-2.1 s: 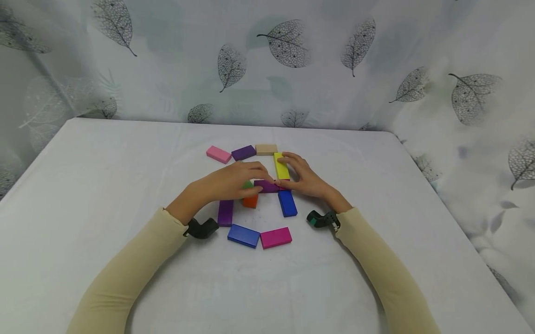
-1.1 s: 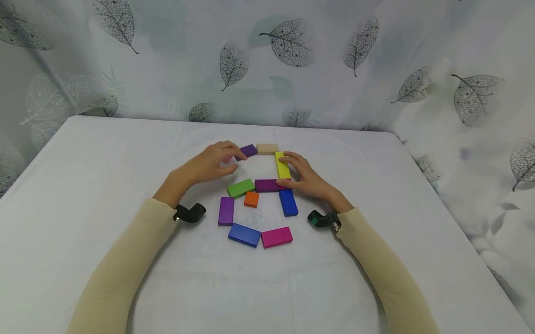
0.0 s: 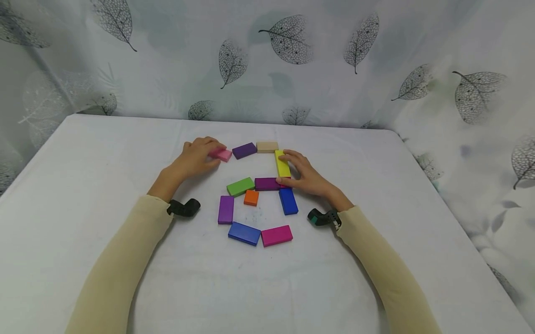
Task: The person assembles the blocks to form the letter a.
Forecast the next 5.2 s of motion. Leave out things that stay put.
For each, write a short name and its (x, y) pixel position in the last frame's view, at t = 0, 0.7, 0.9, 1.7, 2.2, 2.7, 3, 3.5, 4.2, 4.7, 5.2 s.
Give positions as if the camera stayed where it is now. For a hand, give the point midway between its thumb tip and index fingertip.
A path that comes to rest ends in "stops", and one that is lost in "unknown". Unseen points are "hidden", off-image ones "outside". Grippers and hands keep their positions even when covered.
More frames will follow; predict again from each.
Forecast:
light pink rectangular block: (220, 153) (222, 159) (223, 159) (232, 163) (246, 167) (264, 179) (273, 185) (287, 199) (301, 219) (308, 226) (312, 233)
left hand: (223, 155) (224, 159) (225, 160) (236, 165) (250, 170) (268, 182) (277, 187) (291, 200) (304, 221) (311, 230) (314, 235)

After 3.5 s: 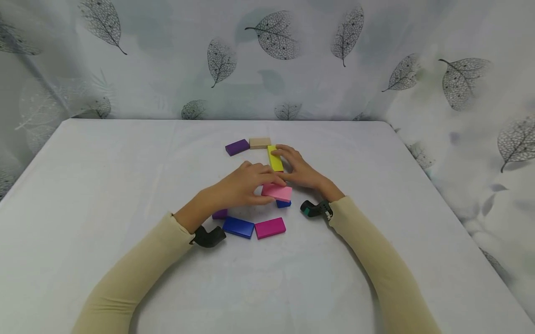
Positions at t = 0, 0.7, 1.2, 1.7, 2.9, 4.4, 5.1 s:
light pink rectangular block: (277, 192) (291, 211) (299, 218) (303, 224) stops
left hand: (281, 194) (295, 213) (301, 222) (305, 227) (284, 196) (276, 192) (257, 195)

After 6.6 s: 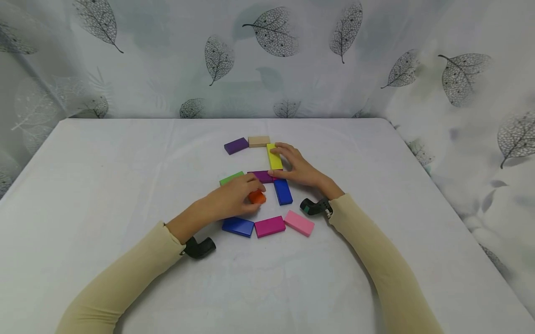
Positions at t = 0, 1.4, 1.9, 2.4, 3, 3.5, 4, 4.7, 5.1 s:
small orange square block: (257, 198) (277, 206) (280, 208) (281, 208) (282, 208) (284, 210) (282, 210) (286, 211) (288, 211)
left hand: (264, 200) (283, 209) (285, 212) (286, 211) (290, 212) (295, 218) (292, 216) stops

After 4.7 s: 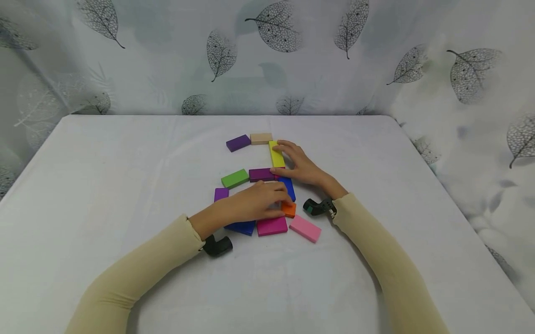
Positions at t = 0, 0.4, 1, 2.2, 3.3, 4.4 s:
left hand: (290, 211) (294, 212) (300, 224) (303, 216) (247, 196) unknown

